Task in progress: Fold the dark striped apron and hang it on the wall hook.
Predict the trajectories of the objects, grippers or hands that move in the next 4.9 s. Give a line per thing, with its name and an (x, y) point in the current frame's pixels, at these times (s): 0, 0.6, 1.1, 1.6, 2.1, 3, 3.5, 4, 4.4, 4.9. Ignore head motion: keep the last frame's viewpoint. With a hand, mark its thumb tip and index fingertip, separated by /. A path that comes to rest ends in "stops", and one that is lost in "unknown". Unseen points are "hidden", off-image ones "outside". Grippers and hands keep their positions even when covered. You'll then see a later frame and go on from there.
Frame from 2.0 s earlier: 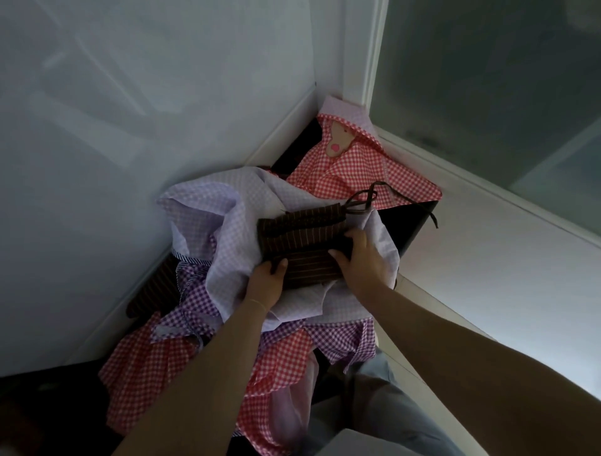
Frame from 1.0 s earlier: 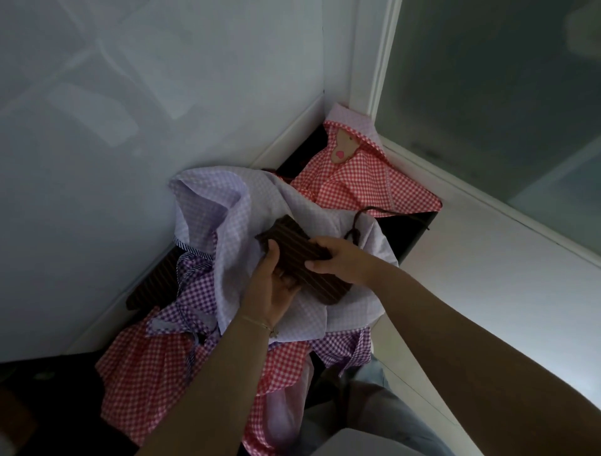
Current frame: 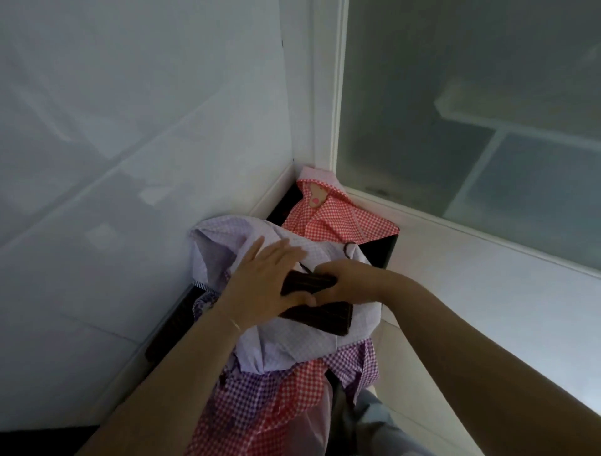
dark brown striped apron: (310, 307) (343, 282) (384, 273) (408, 251) (417, 300) (382, 220) (357, 277) (361, 199) (345, 258) (368, 283)
left hand: (313, 290)/(301, 252) (313, 296)/(326, 273) (373, 282)/(367, 252) (437, 240)/(416, 254) (422, 257)/(411, 286) (356, 186)/(376, 211) (339, 235)/(338, 250) (332, 176)/(352, 201) (317, 230)/(325, 248) (353, 235)/(354, 267)
right hand: (305, 299)/(314, 292) (383, 266)/(385, 272) (416, 236)/(409, 250) (429, 266)/(453, 278) (393, 241)/(413, 259) (372, 223)/(363, 223) (367, 219)/(350, 225) (382, 202)/(381, 223) (372, 266)/(373, 258) (383, 240)/(377, 249)

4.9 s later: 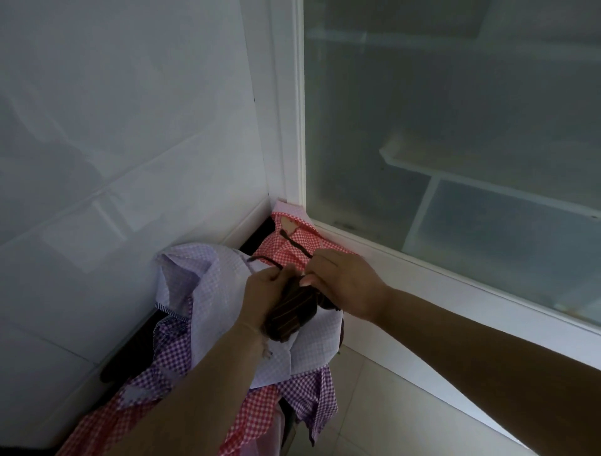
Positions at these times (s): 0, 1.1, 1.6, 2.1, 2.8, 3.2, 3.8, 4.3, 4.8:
dark brown striped apron: (299, 305) (302, 308) (316, 298) (318, 277) (280, 278) (271, 279) (277, 271) (226, 200) (270, 242)
left hand: (292, 263)/(293, 291) (299, 265)/(314, 262) (316, 253)/(310, 263) (311, 228)/(324, 247) (278, 248)/(290, 245) (277, 249)/(278, 234) (272, 235)/(279, 233) (200, 218)/(200, 221) (231, 238)/(232, 242)
right hand: (302, 265)/(307, 275) (302, 261)/(275, 241) (310, 239)/(310, 247) (322, 231)/(326, 215) (290, 240)/(291, 252) (284, 241)/(275, 244) (276, 223)/(298, 235) (375, 227)/(373, 237) (305, 203)/(280, 218)

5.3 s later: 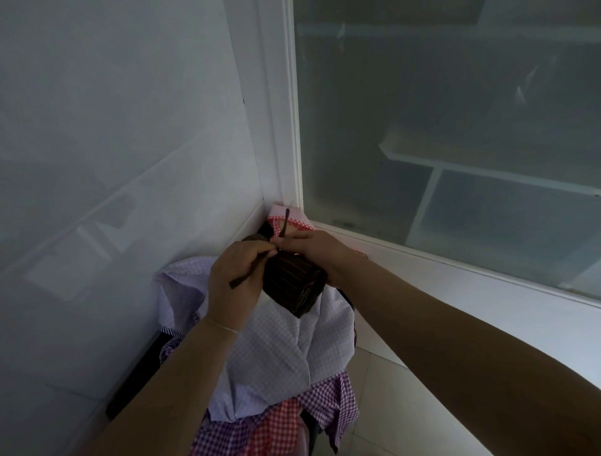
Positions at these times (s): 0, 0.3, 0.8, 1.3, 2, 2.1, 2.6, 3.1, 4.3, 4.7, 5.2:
dark brown striped apron: (289, 275) (288, 270) (275, 299) (291, 305) (295, 313) (293, 315) (295, 312) (279, 301) (238, 168) (255, 103) (274, 67)
left hand: (267, 249)/(271, 249) (284, 253)/(284, 247) (281, 244)/(287, 254) (294, 259)/(298, 259) (291, 280)/(304, 280) (287, 281)/(304, 280) (288, 296)/(292, 285) (282, 264)/(276, 268) (217, 171)/(220, 158) (252, 102)/(247, 83) (260, 47)/(259, 46)
right hand: (272, 242)/(272, 246) (284, 235)/(284, 247) (279, 254)/(278, 246) (285, 242)/(284, 248) (297, 270)/(289, 274) (297, 275)/(294, 283) (304, 279)/(293, 279) (292, 263)/(294, 261) (254, 157)/(237, 153) (269, 85)/(236, 87) (288, 53)/(257, 60)

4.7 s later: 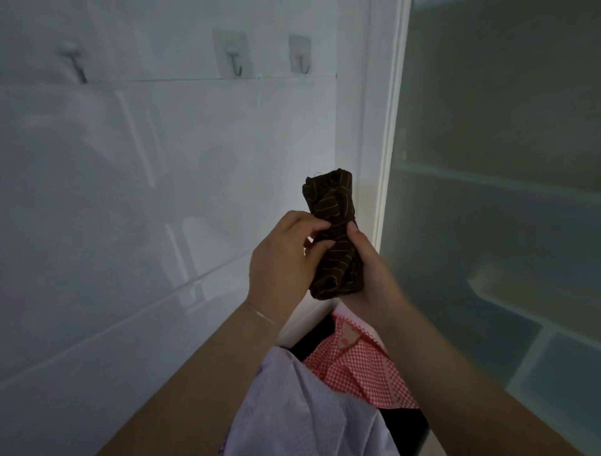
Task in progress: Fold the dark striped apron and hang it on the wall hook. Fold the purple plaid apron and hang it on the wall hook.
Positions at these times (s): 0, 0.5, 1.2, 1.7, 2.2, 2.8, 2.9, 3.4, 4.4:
dark brown striped apron: (334, 235) (359, 205) (346, 100) (326, 54) (317, 60) (316, 64) (317, 63) (316, 76) hidden
purple plaid apron: (300, 418) (300, 418) (300, 418) (300, 418) (300, 418) (300, 418) (300, 418) (300, 418) (290, 442)
left hand: (331, 237)/(330, 221) (349, 193)/(349, 190) (334, 107)/(332, 102) (306, 58)/(301, 57) (295, 64)/(293, 66) (295, 76)/(297, 70) (292, 78)/(293, 72) (315, 180)/(312, 175) (261, 417)/(251, 402)
right hand: (350, 224)/(323, 218) (375, 196)/(347, 196) (352, 104)/(352, 85) (327, 74)/(340, 36) (317, 83)/(327, 45) (316, 90)/(332, 49) (313, 89)/(342, 45) (314, 168)/(338, 144) outside/(312, 417)

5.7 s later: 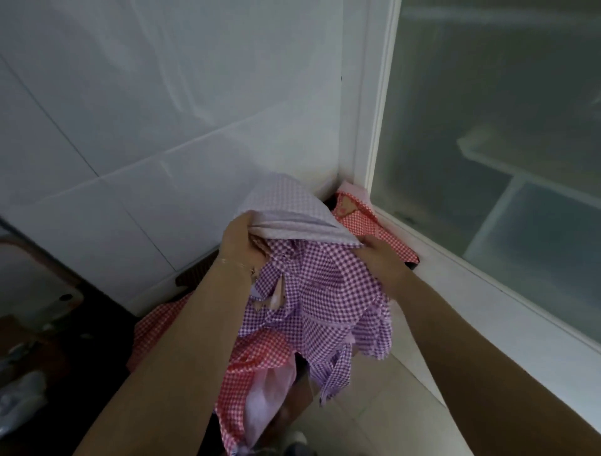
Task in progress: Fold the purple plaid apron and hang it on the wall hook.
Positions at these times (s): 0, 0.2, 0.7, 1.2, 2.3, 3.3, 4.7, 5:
purple plaid apron: (310, 277) (343, 304) (356, 340) (338, 330) (320, 323) (385, 374) (436, 373) (440, 361)
left hand: (261, 210)/(275, 210) (278, 224)/(285, 230) (345, 287)/(336, 297) (284, 284)/(277, 276) (280, 304)/(288, 302) (335, 297)/(330, 320) (374, 252)/(366, 268) (376, 232)/(369, 254)
right hand: (342, 243)/(340, 243) (368, 316)/(361, 305) (363, 270)/(351, 266) (356, 267)/(365, 248) (313, 282)/(307, 289) (373, 282)/(372, 293) (382, 262)/(382, 275) (382, 276)/(372, 266)

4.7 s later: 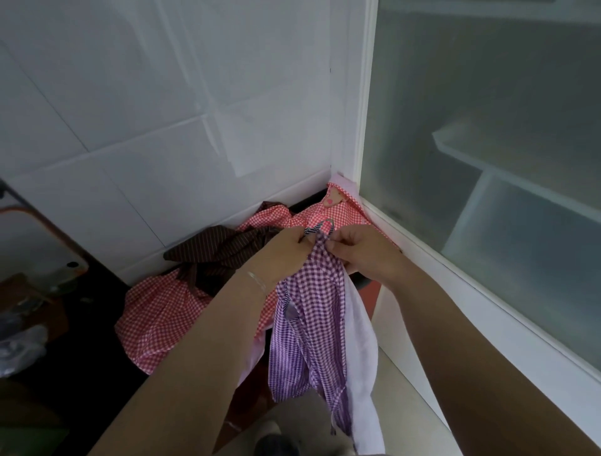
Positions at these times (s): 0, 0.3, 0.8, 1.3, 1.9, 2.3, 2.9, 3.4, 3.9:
purple plaid apron: (319, 329) (315, 318) (340, 320) (344, 309) (328, 310) (333, 318) (319, 314) (298, 310) (301, 308)
left hand: (320, 232)/(315, 248) (320, 213)/(312, 232) (329, 222)/(329, 230) (321, 196)/(325, 197) (312, 210)/(312, 236) (311, 238)/(308, 268) (297, 227)/(306, 234) (327, 179)/(330, 193) (287, 168)/(292, 182)
right hand: (325, 242)/(323, 253) (322, 254)/(315, 244) (357, 236)/(360, 247) (346, 254)/(340, 250) (334, 231)/(338, 243) (334, 237)/(335, 242) (335, 255)/(343, 267) (332, 249)/(323, 259) (313, 262)/(323, 270)

